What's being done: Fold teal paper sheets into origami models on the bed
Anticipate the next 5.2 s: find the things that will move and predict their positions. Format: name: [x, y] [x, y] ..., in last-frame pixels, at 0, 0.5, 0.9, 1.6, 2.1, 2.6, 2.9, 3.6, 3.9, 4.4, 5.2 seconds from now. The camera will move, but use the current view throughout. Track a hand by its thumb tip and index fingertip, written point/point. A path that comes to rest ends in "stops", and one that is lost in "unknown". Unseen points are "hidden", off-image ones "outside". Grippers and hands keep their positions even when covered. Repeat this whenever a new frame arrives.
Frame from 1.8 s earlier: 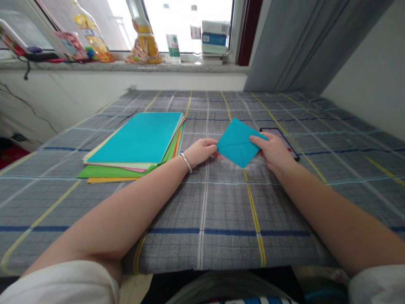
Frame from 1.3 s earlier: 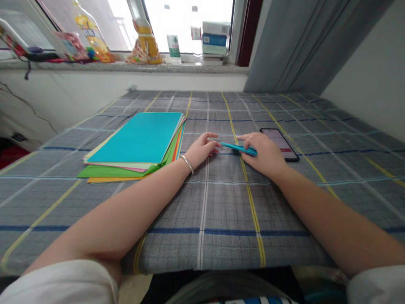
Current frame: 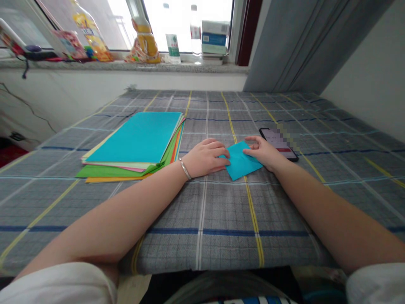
folded teal origami paper: [241, 160] [242, 161] [239, 159] [233, 165] [233, 166] [232, 160] [234, 160] [232, 154] stops
left hand: [228, 168]/[229, 166] [229, 182]/[233, 163] [222, 168]/[231, 162] [222, 176]/[231, 156] [225, 178]/[232, 157] [224, 169]/[222, 167] [226, 170]/[224, 168] [223, 156]/[215, 163] [225, 152]/[214, 161] [223, 152]/[218, 155] [224, 153]/[226, 150]
right hand: [243, 152]/[243, 141] [245, 148]/[246, 145] [245, 149]/[251, 150] [243, 160]/[240, 155] [240, 163]/[231, 159] [242, 162]/[237, 163] [248, 165]/[242, 167] [240, 159]/[245, 163] [238, 154]/[243, 161] [238, 155]/[234, 147] [239, 153]/[232, 150]

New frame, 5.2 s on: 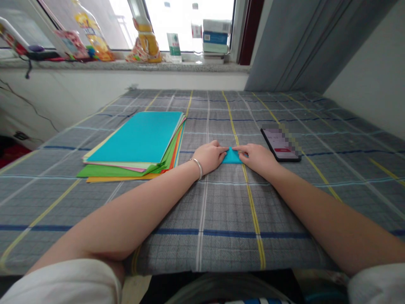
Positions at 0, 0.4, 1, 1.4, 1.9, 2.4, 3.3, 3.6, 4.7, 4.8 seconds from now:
left hand: [225, 153]/[228, 150] [230, 155]/[230, 148] [230, 157]/[234, 148] [232, 156]/[233, 148] [233, 157]/[233, 148] [235, 157]/[234, 148] [238, 160]/[235, 146] [237, 160]/[235, 146] [218, 163]/[219, 142] [214, 163]/[215, 142]
right hand: [240, 153]/[233, 150] [240, 153]/[233, 150] [242, 155]/[240, 153] [245, 160]/[244, 156] [233, 162]/[234, 160] [237, 162]/[242, 157] [241, 162]/[246, 157] [246, 165]/[252, 160] [234, 164]/[234, 158] [234, 164]/[232, 156]

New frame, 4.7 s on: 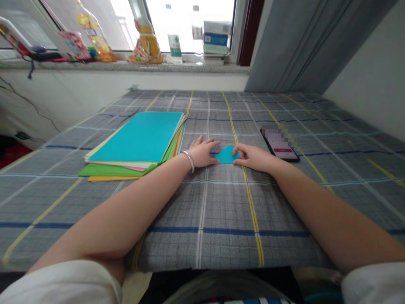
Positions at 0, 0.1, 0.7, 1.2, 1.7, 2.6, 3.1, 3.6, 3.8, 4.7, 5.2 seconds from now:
folded teal origami paper: [228, 155] [228, 156] [228, 155] [230, 152] [231, 147] [230, 147] [231, 147] [231, 144] [230, 144] [232, 146] [234, 144]
left hand: [218, 163]/[219, 142] [213, 163]/[215, 142] [222, 166]/[224, 151] [229, 153]/[225, 153] [226, 150]/[222, 152] [230, 153]/[226, 153] [227, 150]/[222, 151] [222, 146]/[218, 147] [221, 146]/[217, 147] [228, 152]/[222, 151] [222, 147]/[218, 147]
right hand: [234, 164]/[234, 157] [234, 164]/[232, 156] [235, 162]/[232, 159] [234, 152]/[233, 153] [239, 149]/[238, 152] [233, 152]/[232, 156] [238, 150]/[238, 153] [246, 146]/[247, 149] [247, 146]/[248, 148] [238, 149]/[240, 152] [247, 145]/[249, 147]

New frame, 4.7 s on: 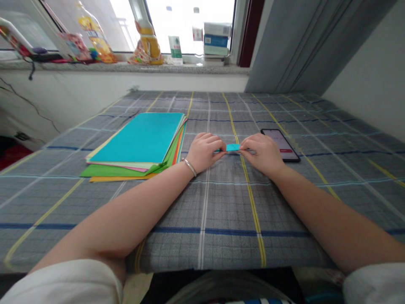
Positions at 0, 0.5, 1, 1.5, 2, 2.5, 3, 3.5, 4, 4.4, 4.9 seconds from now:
folded teal origami paper: [233, 147] [235, 144] [238, 144] [231, 140] [230, 146] [230, 145] [233, 148] [232, 154] [231, 154] [229, 155] [229, 157]
left hand: [229, 152]/[223, 152] [223, 148]/[219, 147] [222, 145]/[216, 144] [231, 146]/[227, 127] [232, 147]/[231, 131] [230, 144]/[231, 130] [227, 153]/[234, 134] [221, 155]/[232, 138] [222, 150]/[227, 141] [217, 154]/[224, 145] [223, 154]/[231, 145]
right hand: [239, 150]/[241, 152] [248, 145]/[250, 148] [247, 146]/[250, 148] [231, 151]/[236, 148] [229, 154]/[231, 140] [232, 151]/[232, 130] [238, 151]/[235, 127] [242, 152]/[230, 144] [242, 149]/[241, 149] [241, 152]/[235, 150] [235, 156]/[230, 153]

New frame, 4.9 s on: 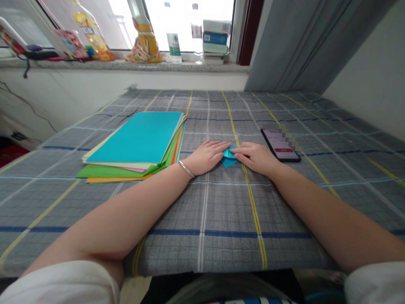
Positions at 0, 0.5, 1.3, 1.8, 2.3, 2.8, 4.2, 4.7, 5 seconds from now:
folded teal origami paper: [228, 157] [230, 156] [229, 157] [229, 155] [233, 152] [229, 161] [230, 142] [234, 140] [234, 141]
left hand: [222, 153]/[231, 145] [227, 158]/[228, 145] [228, 161]/[230, 148] [230, 157]/[225, 145] [233, 145]/[232, 145] [228, 143]/[223, 148] [230, 143]/[228, 147] [231, 147]/[227, 155] [226, 138]/[224, 149]
right hand: [235, 156]/[229, 153] [227, 160]/[226, 146] [224, 167]/[227, 152] [231, 153]/[232, 153] [233, 139]/[236, 144] [227, 145]/[236, 154] [229, 147]/[230, 148] [232, 147]/[235, 150] [232, 149]/[234, 150]

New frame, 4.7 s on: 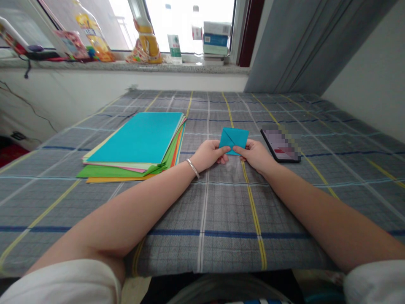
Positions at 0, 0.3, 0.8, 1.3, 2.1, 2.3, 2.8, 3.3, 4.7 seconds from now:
folded teal origami paper: [234, 141] [234, 142] [229, 144] [231, 138] [232, 137] [235, 141] [235, 141] [232, 146] [235, 156]
left hand: [231, 148]/[227, 156] [226, 139]/[224, 149] [222, 137]/[221, 143] [228, 145]/[226, 148] [222, 140]/[224, 145] [224, 143]/[228, 141] [228, 144]/[233, 140] [230, 145]/[230, 147] [222, 144]/[224, 148]
right hand: [232, 148]/[235, 151] [232, 150]/[234, 151] [231, 153]/[235, 155] [231, 152]/[234, 154] [233, 150]/[233, 139] [238, 145]/[241, 132] [234, 147]/[234, 142] [232, 147]/[229, 147] [244, 140]/[244, 139]

